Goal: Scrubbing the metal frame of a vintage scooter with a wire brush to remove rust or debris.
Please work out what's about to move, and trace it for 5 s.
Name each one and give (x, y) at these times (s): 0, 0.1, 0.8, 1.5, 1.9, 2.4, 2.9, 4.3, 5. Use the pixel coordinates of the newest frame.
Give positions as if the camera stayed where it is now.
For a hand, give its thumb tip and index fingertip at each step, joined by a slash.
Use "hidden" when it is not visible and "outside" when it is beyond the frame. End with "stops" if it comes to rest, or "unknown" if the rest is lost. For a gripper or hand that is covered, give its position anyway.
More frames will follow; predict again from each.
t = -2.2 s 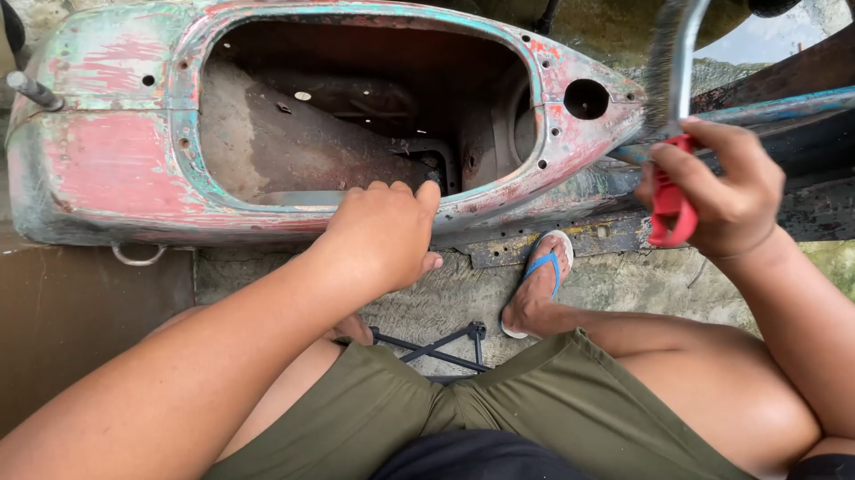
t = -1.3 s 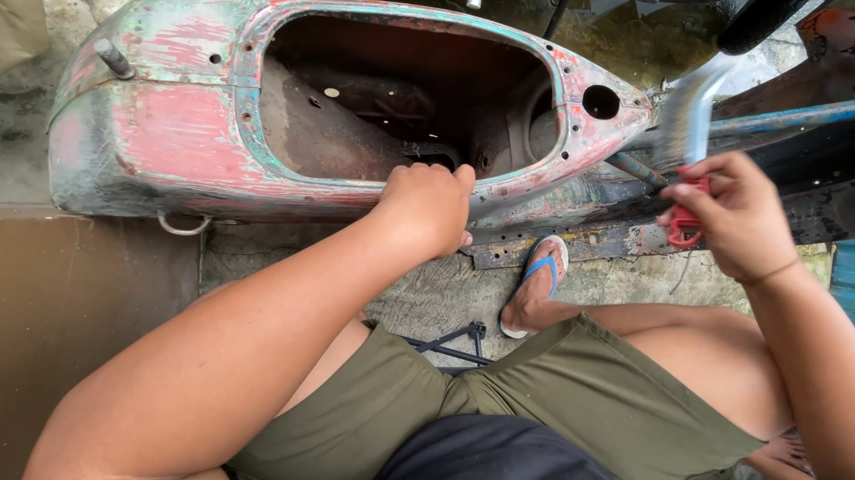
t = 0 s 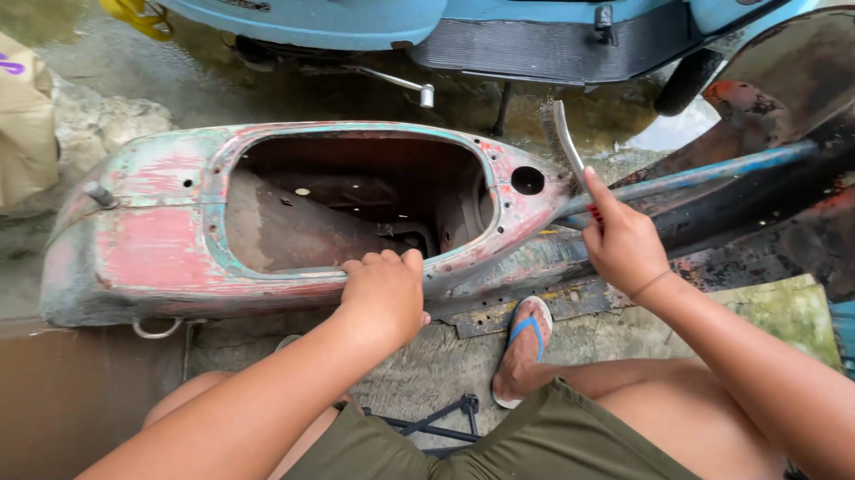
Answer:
wire brush with red handle: (572, 157) (579, 151) (569, 168) (524, 150) (497, 122) (484, 118) (497, 133) (501, 141) (481, 123)
left hand: (423, 322)/(397, 272) (422, 322)/(396, 270) (423, 316)/(396, 283) (427, 313)/(396, 279) (424, 321)/(399, 271) (423, 317)/(397, 277) (421, 327)/(398, 280) (409, 297)/(398, 272) (406, 293)/(395, 273)
right hand: (594, 223)/(587, 171) (592, 218)/(588, 165) (605, 222)/(586, 172) (563, 202)/(541, 154) (531, 169)/(509, 125) (520, 165)/(498, 121) (532, 186)/(512, 138) (539, 196)/(517, 152) (510, 175)/(493, 132)

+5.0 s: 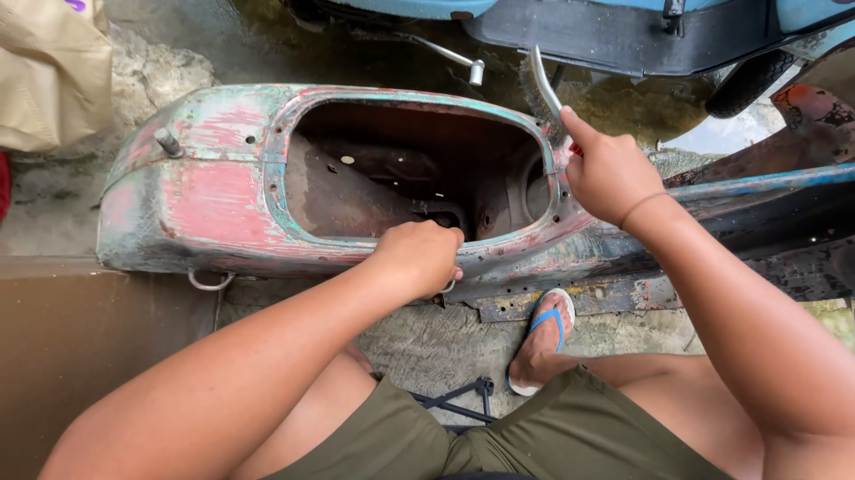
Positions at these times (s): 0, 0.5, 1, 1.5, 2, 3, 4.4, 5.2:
wire brush with red handle: (553, 104) (568, 119) (584, 143) (589, 155) (569, 114) (592, 172) (589, 146) (570, 103)
left hand: (457, 269)/(446, 248) (458, 270)/(449, 244) (454, 265)/(448, 242) (442, 263)/(444, 246) (442, 256)/(440, 244) (450, 278)/(442, 253) (420, 269)/(440, 258) (428, 277)/(441, 256)
right hand: (577, 160)/(563, 114) (594, 176)/(581, 134) (613, 207)/(599, 160) (618, 220)/(603, 165) (593, 175)/(582, 129) (619, 239)/(604, 180) (618, 215)/(604, 159) (594, 157)/(581, 109)

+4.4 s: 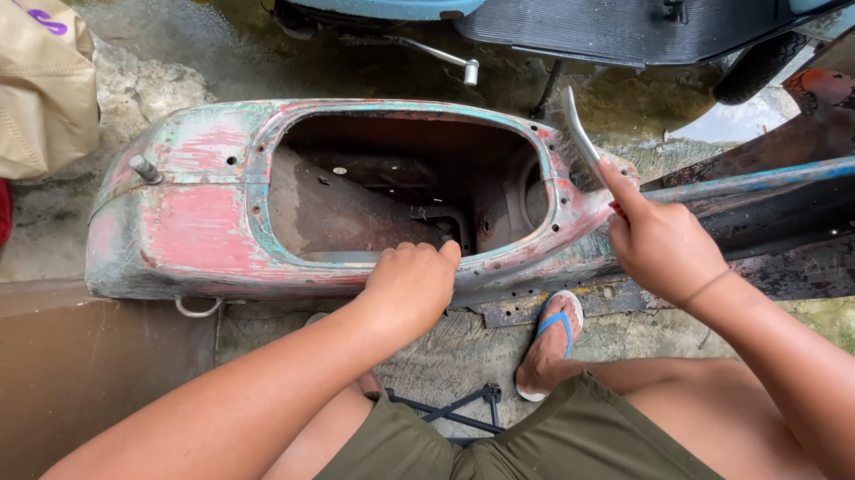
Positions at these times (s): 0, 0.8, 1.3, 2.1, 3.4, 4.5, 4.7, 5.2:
wire brush with red handle: (588, 151) (566, 106) (593, 153) (575, 152) (592, 214) (549, 99) (593, 183) (555, 106)
left hand: (416, 285)/(436, 272) (425, 293)/(437, 270) (447, 304)/(431, 269) (426, 299)/(437, 275) (445, 306)/(435, 271) stops
right hand: (621, 223)/(604, 163) (593, 162)/(577, 111) (624, 225)/(610, 169) (603, 220)/(589, 165) (624, 291)/(612, 226) (575, 155)/(561, 103) (621, 253)/(608, 194) (586, 161)/(565, 109)

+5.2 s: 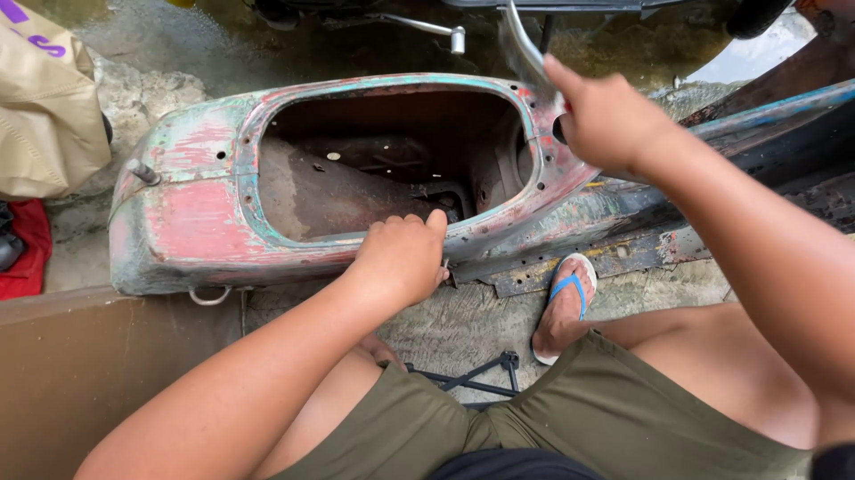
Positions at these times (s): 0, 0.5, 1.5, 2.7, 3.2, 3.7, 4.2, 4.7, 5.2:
wire brush with red handle: (534, 56) (528, 47) (610, 89) (647, 114) (631, 113) (574, 119) (572, 125) (550, 96) (528, 61)
left hand: (446, 273)/(428, 237) (447, 272)/(430, 234) (455, 277)/(432, 242) (430, 255)/(423, 241) (431, 260)/(421, 235) (434, 258)/(425, 235) (432, 251)/(423, 233) (431, 249)/(426, 227) (422, 239)/(423, 228)
right hand: (570, 109)/(546, 59) (559, 119)/(541, 52) (633, 154)/(623, 88) (683, 174)/(663, 115) (665, 179)/(645, 125) (608, 182)/(585, 127) (619, 188)/(587, 132) (590, 165)/(565, 104) (561, 123)/(542, 70)

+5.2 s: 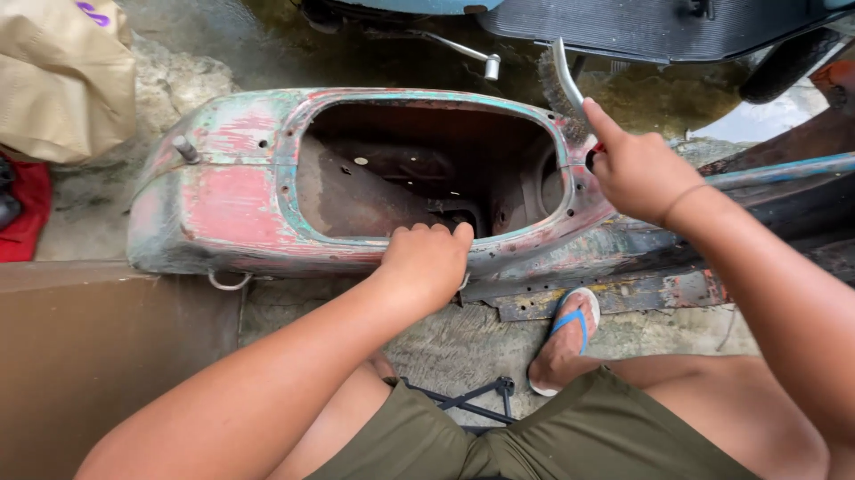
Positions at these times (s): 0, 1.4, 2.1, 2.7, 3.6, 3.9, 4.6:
wire brush with red handle: (576, 99) (622, 185) (621, 177) (611, 165) (585, 154) (605, 175) (580, 109)
left hand: (448, 255)/(449, 245) (456, 267)/(444, 252) (459, 267)/(450, 241) (461, 266)/(446, 248) (460, 271)/(452, 251) (436, 262)/(452, 252) (461, 269)/(453, 249)
right hand: (600, 161)/(587, 109) (661, 242)/(642, 189) (657, 236)/(638, 182) (643, 222)/(626, 168) (623, 207)/(602, 157) (653, 227)/(624, 176) (591, 178)/(594, 124)

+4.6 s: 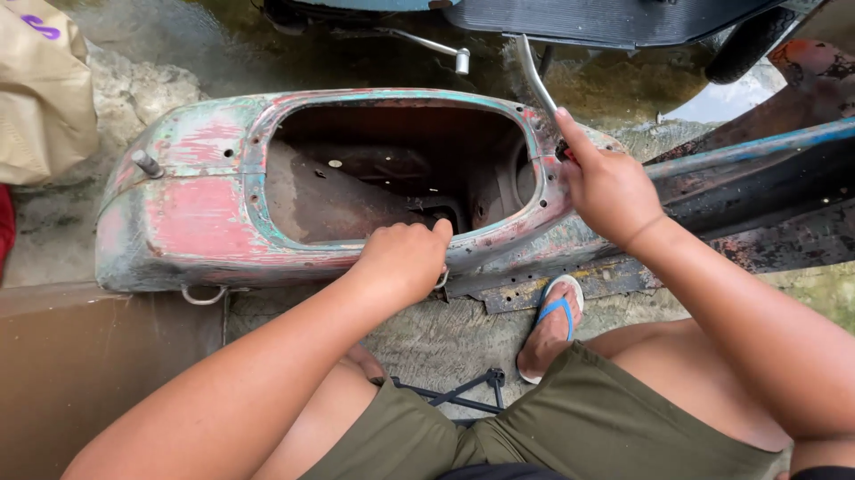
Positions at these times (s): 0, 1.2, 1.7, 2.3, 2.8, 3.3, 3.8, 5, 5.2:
wire brush with red handle: (546, 100) (560, 107) (558, 103) (562, 102) (566, 99) (547, 80) (541, 78) (548, 95) (574, 125)
left hand: (440, 266)/(431, 247) (439, 267)/(427, 239) (434, 269)/(431, 241) (443, 270)/(425, 249) (443, 269)/(425, 246) (441, 266)/(425, 251) (443, 276)/(432, 245) (460, 258)/(427, 252) (463, 250)/(425, 248)
right hand: (561, 168)/(561, 114) (588, 168)/(574, 123) (583, 166)/(570, 117) (591, 158)/(574, 114) (594, 147)/(577, 108) (573, 131)/(555, 84) (563, 142)/(553, 95) (577, 152)/(561, 109) (614, 180)/(592, 138)

